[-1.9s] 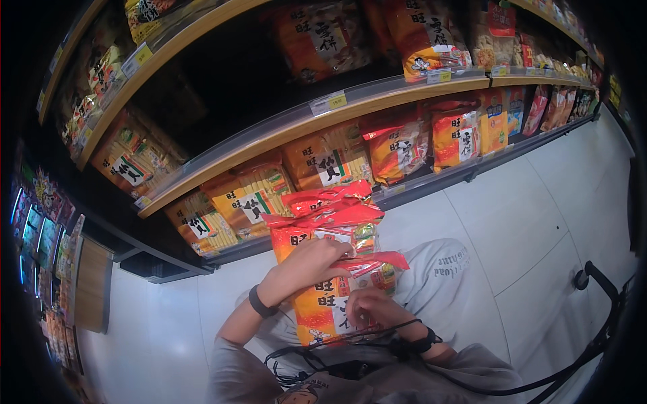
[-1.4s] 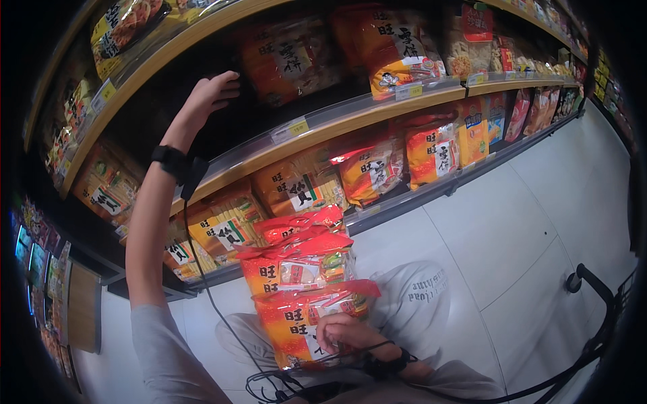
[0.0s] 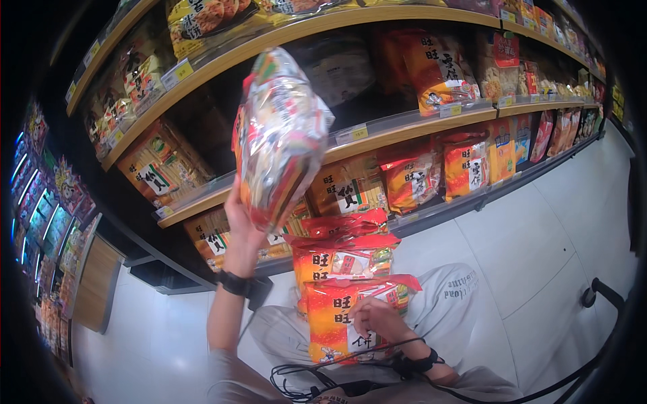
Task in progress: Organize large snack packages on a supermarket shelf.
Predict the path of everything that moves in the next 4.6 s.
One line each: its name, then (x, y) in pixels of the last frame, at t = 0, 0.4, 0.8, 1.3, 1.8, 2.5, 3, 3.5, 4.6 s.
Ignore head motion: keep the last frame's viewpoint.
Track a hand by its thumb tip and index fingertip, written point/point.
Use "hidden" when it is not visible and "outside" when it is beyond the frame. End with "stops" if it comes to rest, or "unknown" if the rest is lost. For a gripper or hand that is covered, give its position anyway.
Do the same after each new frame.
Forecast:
large orange rice cracker bag: (280, 139) (309, 206) (331, 227) (335, 214) (340, 222) (339, 225) (338, 226) (337, 227) (337, 218)
left hand: (236, 174)/(264, 162) (328, 262)/(334, 239) (323, 238)/(333, 228) (301, 215)/(316, 208) (302, 217)/(316, 211) (303, 218)/(316, 211) (303, 219)/(318, 213) (304, 219)/(319, 214) (303, 224)/(313, 213)
right hand: (366, 308)/(355, 314) (376, 281)/(330, 291) (397, 271)/(377, 259) (374, 260)/(373, 257) (374, 271)/(369, 275) stops

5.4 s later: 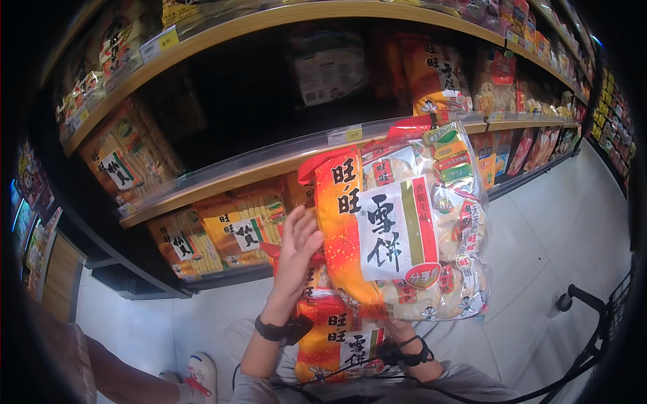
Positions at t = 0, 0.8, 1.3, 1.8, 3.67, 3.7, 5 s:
large orange rice cracker bag: (396, 222) (371, 232) (370, 232) (363, 246) (363, 235) stops
large orange rice cracker bag: (328, 67) (328, 67) (328, 67) (331, 72) (229, 99) (236, 99) (353, 79)
left hand: (325, 237)/(308, 210) (317, 233)/(316, 215) (288, 86)/(284, 82) (315, 82)/(310, 82) (206, 74)/(203, 76) (217, 74)/(213, 77) (351, 93)/(354, 65)
right hand: (371, 314)/(375, 279) (418, 274)/(405, 261) (412, 275)/(403, 265) (408, 281)/(396, 270) (404, 270)/(388, 258) (406, 271)/(391, 259) (411, 272)/(395, 262)

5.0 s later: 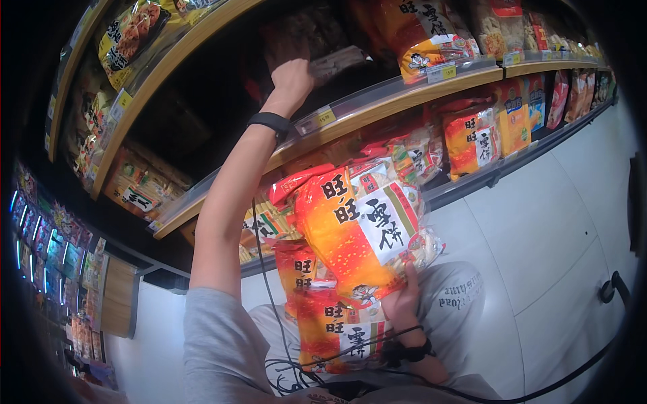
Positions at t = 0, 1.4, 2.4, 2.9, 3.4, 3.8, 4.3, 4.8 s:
large orange rice cracker bag: (362, 224) (377, 240) (373, 237) (368, 232) stops
large orange rice cracker bag: (318, 56) (314, 184) (308, 184) (298, 177) (298, 178) (296, 174) (211, 150) (239, 105)
left hand: (320, 71)/(309, 42) (274, 209)/(284, 196) (268, 200)/(255, 172) (257, 194)/(238, 163) (254, 193)/(240, 161) (249, 188)/(234, 156) (178, 161)/(182, 133) (242, 98)/(257, 76)

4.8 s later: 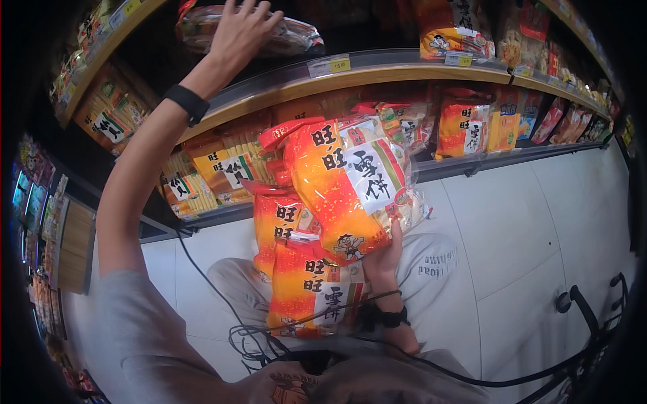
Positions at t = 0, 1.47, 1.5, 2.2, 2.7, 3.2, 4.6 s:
large orange rice cracker bag: (352, 185) (344, 184) (343, 184) (347, 182) (348, 182) (346, 185) (331, 186)
large orange rice cracker bag: (253, 32) (313, 19) (312, 21) (338, 19) (309, 1) (316, 3) outside
left hand: (257, 27)/(281, 9) (278, 31)/(284, 36) (274, 31)/(280, 36) (313, 25)/(319, 34) (286, 6)/outside (288, 16)/(279, 10) (275, 174)/(274, 137)
right hand: (398, 221)/(380, 205) (387, 227)/(371, 213) (387, 227)/(371, 213) (390, 225)/(375, 213) (392, 225)/(374, 211) (389, 228)/(370, 213) (391, 248)/(384, 221)

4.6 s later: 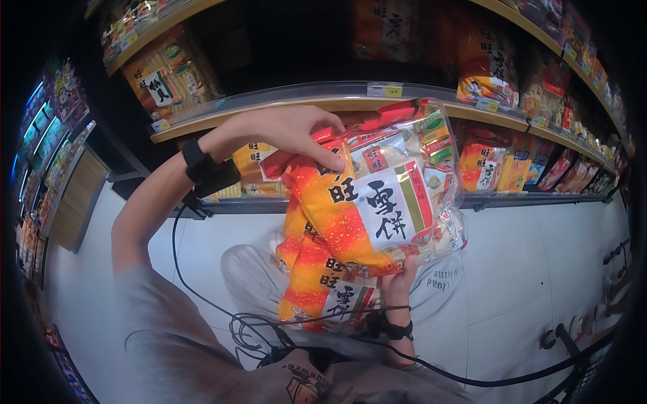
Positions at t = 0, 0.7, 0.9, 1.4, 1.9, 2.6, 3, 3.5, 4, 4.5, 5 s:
large orange rice cracker bag: (374, 192) (339, 23) (301, 42) (292, 41) (297, 40) (300, 38) (291, 39) (292, 42) (280, 46) stops
left hand: (341, 168)/(337, 139) (288, 26)/outside (273, 35)/(281, 2) (276, 20)/(272, 8) (288, 33)/(285, 9) (292, 24)/outside (231, 42)/(221, 41) (253, 49)/(251, 56) (242, 45)/(242, 48) (240, 41)/(241, 44) (229, 66)/(217, 62)
right hand: (411, 256)/(406, 233) (393, 250)/(390, 218) (387, 247)/(383, 220) (382, 243)/(377, 224) (383, 253)/(379, 228) (378, 256)/(376, 232) (379, 255)/(373, 236) (382, 254)/(369, 242) (379, 252)/(368, 245) (378, 252)/(370, 245) (378, 259)/(371, 251)

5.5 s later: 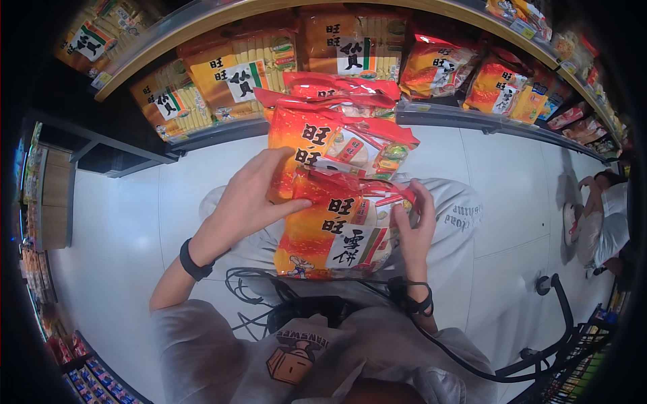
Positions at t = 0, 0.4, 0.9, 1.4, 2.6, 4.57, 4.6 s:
large orange rice cracker bag: (339, 224) (337, 230) (342, 193) (382, 145) outside outside outside
left hand: (304, 201)/(293, 155) (324, 225)/(310, 181) (298, 215)/(282, 149) (338, 178)/(331, 105) outside outside outside
right hand: (400, 206)/(416, 185) (399, 196)/(403, 186) (416, 238)/(442, 183) (412, 211)/(432, 182) (416, 190)/(409, 173) (405, 190)/(394, 187) (407, 189)/(395, 186)

